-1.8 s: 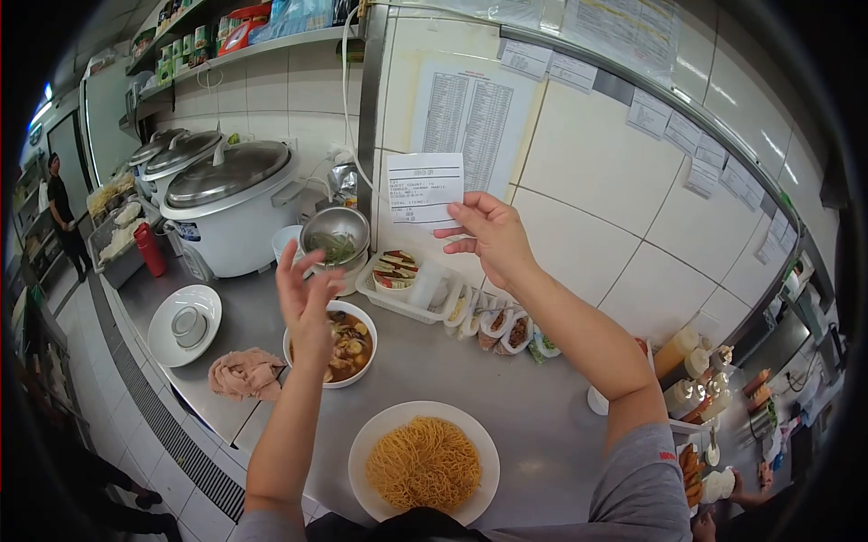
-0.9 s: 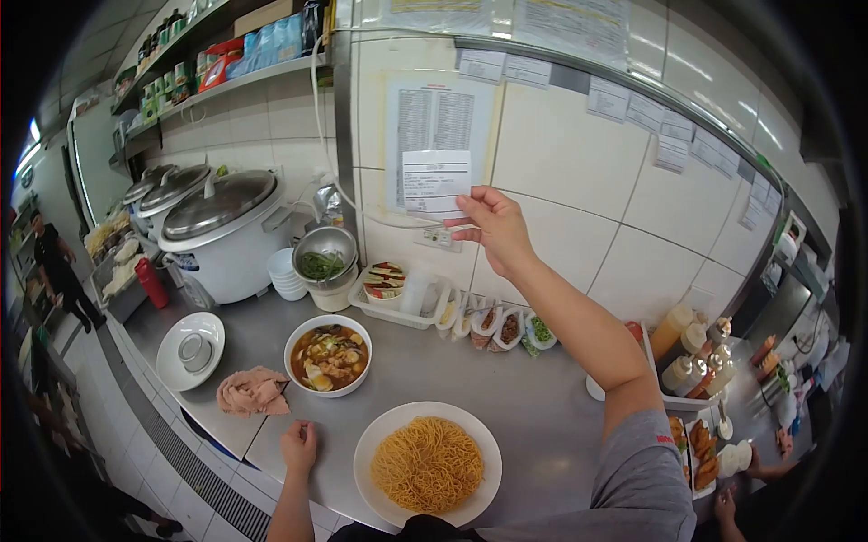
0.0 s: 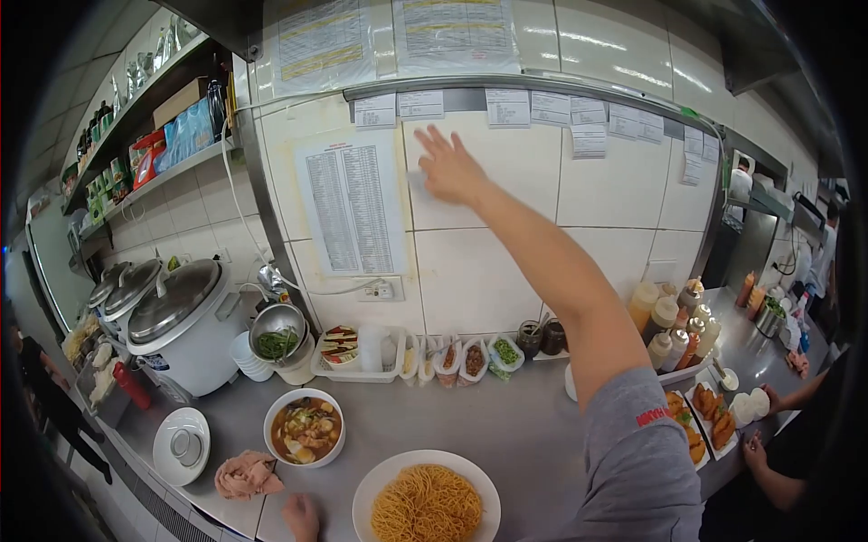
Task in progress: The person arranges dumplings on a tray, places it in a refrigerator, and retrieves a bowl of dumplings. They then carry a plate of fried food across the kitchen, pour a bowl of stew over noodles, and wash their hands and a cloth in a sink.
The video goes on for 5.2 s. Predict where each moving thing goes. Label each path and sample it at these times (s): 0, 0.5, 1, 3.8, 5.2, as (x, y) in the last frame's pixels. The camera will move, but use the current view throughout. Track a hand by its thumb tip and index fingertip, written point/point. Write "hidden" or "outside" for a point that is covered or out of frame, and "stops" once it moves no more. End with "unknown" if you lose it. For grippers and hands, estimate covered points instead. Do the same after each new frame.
white paper order ticket: (419, 182) (426, 160) (462, 139) (465, 104) (465, 104)
left hand: (305, 496)/(305, 501) (306, 496)/(306, 500) (306, 497)/(307, 497) (317, 500)/(313, 499) outside
right hand: (430, 174)/(428, 165) (434, 146)/(431, 137) (485, 132)/(490, 123) (664, 273)/(672, 289) (371, 162)/(377, 148)

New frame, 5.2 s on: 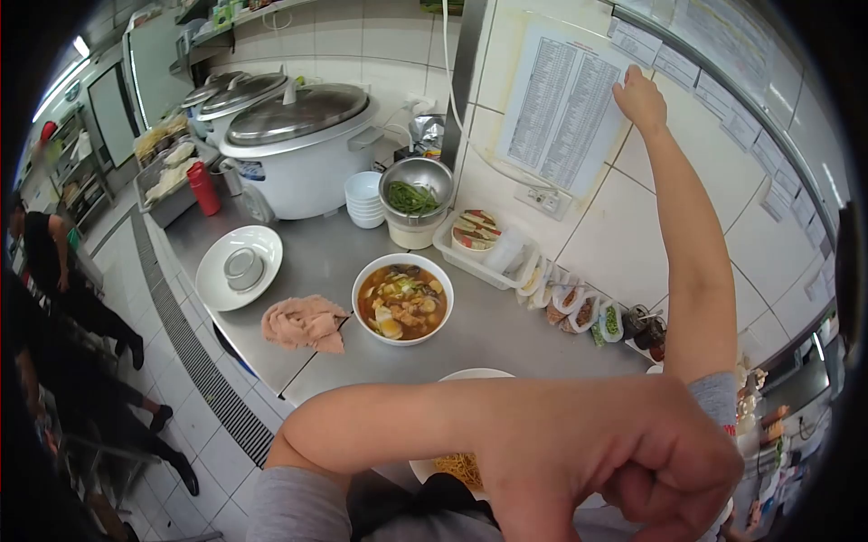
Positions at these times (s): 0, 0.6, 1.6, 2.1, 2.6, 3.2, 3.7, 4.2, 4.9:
white plate of crispy noodles: (461, 454) (461, 454) (461, 454) (461, 454) (461, 454) (461, 454) (550, 448) (586, 458) (586, 458)
left hand: outside outside/(468, 496) (278, 379)/(293, 382) (363, 404)/(354, 401) (352, 355)/(354, 346) (382, 367)/(386, 360) (497, 459)/(501, 451) (486, 503)/(493, 492) (338, 291)/(344, 284)
right hand: (623, 85)/(629, 76) (636, 89)/(627, 53) (546, 362)/(552, 348) (561, 443)/(558, 454) (557, 440)/(555, 452) (561, 457)/(551, 454) (591, 496)/(594, 484) (601, 525)/(614, 518) (472, 436)/(486, 427)

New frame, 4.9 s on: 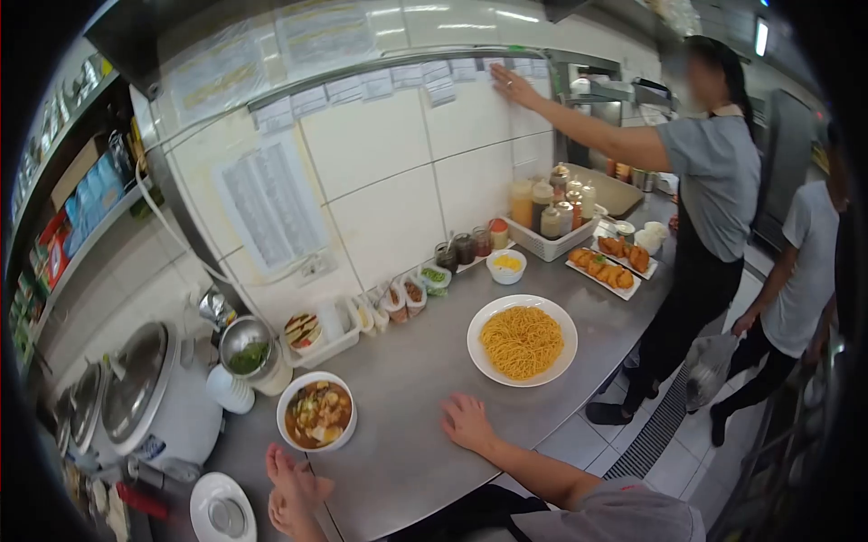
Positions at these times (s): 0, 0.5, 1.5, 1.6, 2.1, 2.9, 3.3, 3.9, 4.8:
white stew bowl: (316, 412) (322, 409) (385, 392) (383, 391) stops
left hand: (276, 452)/(274, 445) (281, 417)/(290, 414) (337, 399)/(341, 395) (337, 399)/(340, 394) (338, 398)/(341, 393) (336, 398)/(339, 395) (335, 399)/(341, 398) stops

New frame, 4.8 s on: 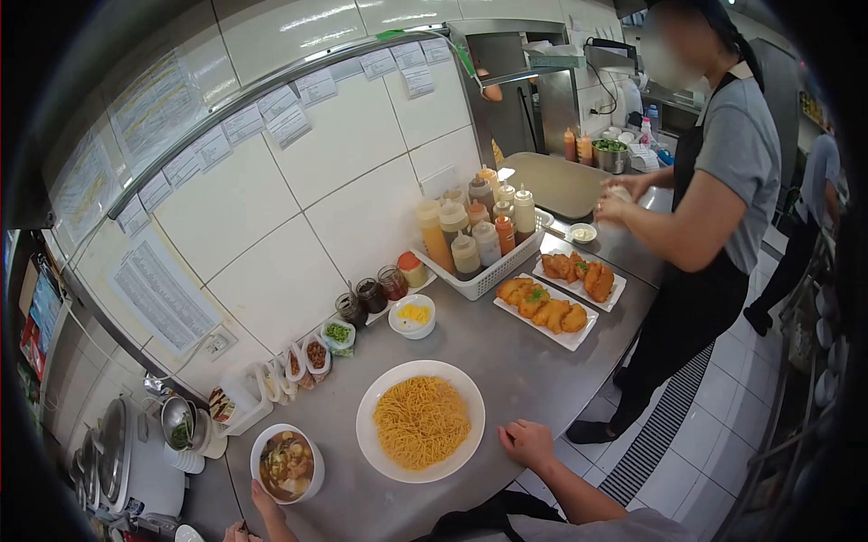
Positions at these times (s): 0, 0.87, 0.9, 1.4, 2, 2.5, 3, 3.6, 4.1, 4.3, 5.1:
white plate of crispy noodles: (420, 421) (420, 421) (420, 421) (420, 421) (420, 421) (420, 421) (420, 421) (420, 421) (409, 431) (399, 440) (398, 439)

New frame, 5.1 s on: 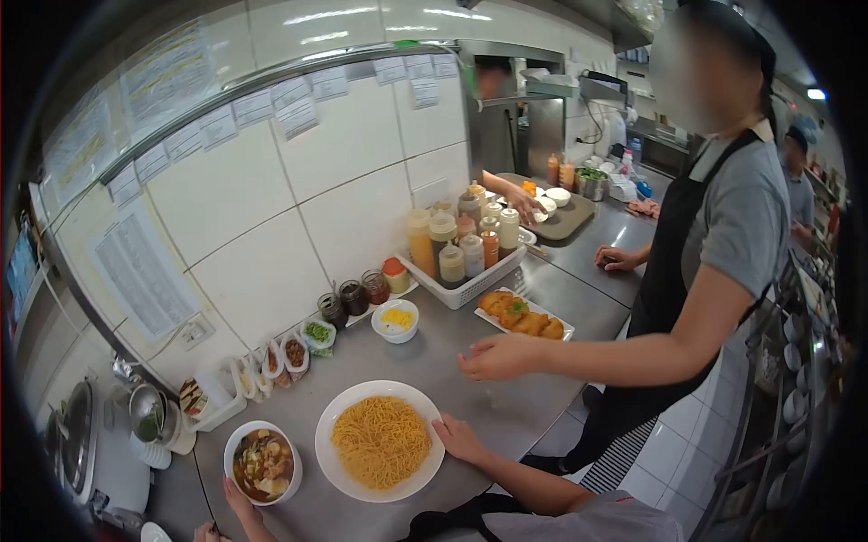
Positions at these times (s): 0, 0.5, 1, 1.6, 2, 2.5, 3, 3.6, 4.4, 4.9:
white stew bowl: (263, 463) (263, 462) (263, 463) (286, 409) (337, 387) (346, 384) (343, 397) (344, 392) (327, 387) (321, 381)
left hand: (224, 480)/(230, 474) (228, 479)/(236, 473) (230, 484)/(240, 472) (234, 423)/(249, 413) (278, 393)/(300, 382) (291, 388)/(310, 383) (287, 403)/(315, 399) (295, 409)/(296, 390) (282, 419)/(288, 389) (275, 413)/(278, 378)
right hand: (435, 424)/(434, 419) (297, 415)/(292, 400) (270, 423)/(274, 433) (308, 366)/(302, 378) (374, 349)/(365, 354) (380, 343)/(374, 351) (374, 360)/(368, 351) (380, 365)/(375, 349) (378, 373)/(369, 354) (375, 369)/(364, 345)

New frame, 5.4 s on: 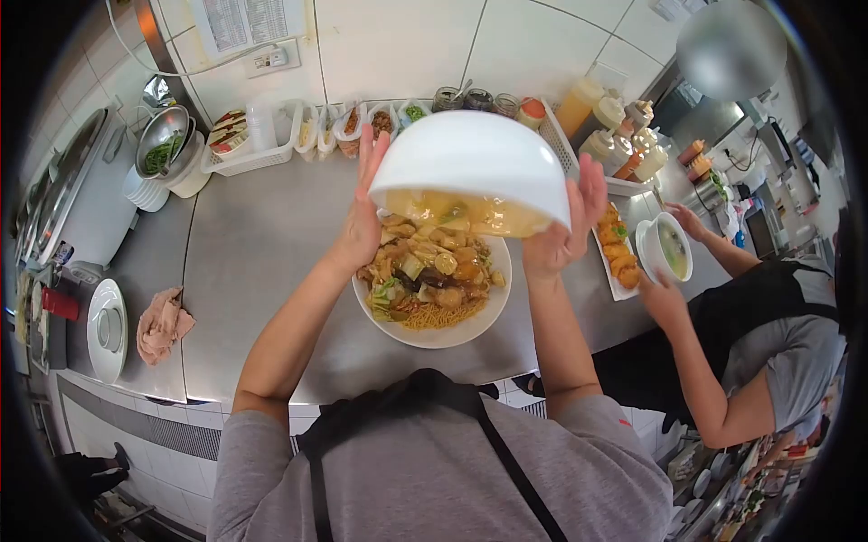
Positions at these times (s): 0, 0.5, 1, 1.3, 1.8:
white stew bowl: (469, 173) (463, 172) (382, 213) (240, 310) (218, 277)
left hand: (361, 207)/(384, 139) (382, 148)/(402, 141) (338, 142)/(334, 154) (169, 238)/(171, 216) (147, 321)/(163, 324)
right hand: (569, 228)/(570, 187) (540, 167)/(534, 151) (456, 247)/(448, 256) (296, 325)/(297, 343) (226, 355)/(241, 352)

